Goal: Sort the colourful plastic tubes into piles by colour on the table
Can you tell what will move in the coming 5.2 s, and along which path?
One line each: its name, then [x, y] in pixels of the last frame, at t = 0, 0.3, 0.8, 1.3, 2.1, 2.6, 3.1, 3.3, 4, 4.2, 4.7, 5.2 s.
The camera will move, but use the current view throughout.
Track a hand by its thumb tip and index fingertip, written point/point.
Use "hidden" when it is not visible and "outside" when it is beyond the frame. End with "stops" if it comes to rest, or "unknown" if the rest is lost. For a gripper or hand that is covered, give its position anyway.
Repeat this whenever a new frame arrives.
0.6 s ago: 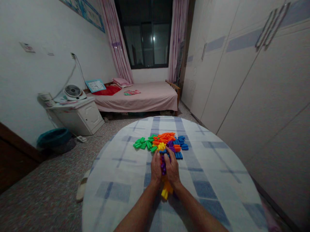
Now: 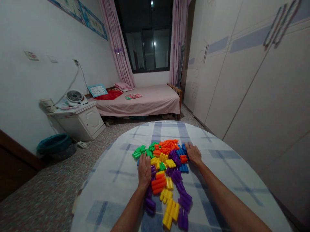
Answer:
pile of colourful plastic tubes: [166, 171] [166, 171] [162, 177] [162, 169] [162, 180] [162, 175] [165, 186] [163, 192] [166, 187] [165, 187] [165, 198] [163, 179]
left hand: [147, 158]/[146, 153] [157, 156]/[157, 152] [145, 153]/[147, 149] [145, 144]/[147, 143] [154, 158]/[157, 157] [153, 136]/[155, 139] unknown

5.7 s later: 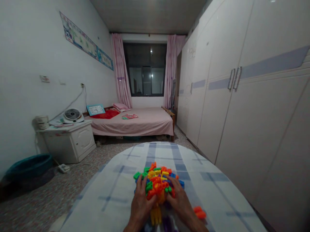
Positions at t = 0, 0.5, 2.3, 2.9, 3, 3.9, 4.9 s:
pile of colourful plastic tubes: [158, 186] [159, 190] [155, 187] [156, 197] [156, 197] [159, 192] [159, 198]
left hand: [152, 195]/[147, 177] [140, 198]/[142, 190] [137, 178]/[139, 173] [153, 174]/[155, 176] [150, 171]/[153, 175] [156, 168]/[158, 166] [141, 194]/[143, 187]
right hand: [168, 192]/[165, 177] [182, 200]/[180, 193] [172, 170]/[173, 168] [162, 178]/[160, 179] [163, 176]/[161, 177] [156, 167]/[155, 168] [176, 191]/[176, 182]

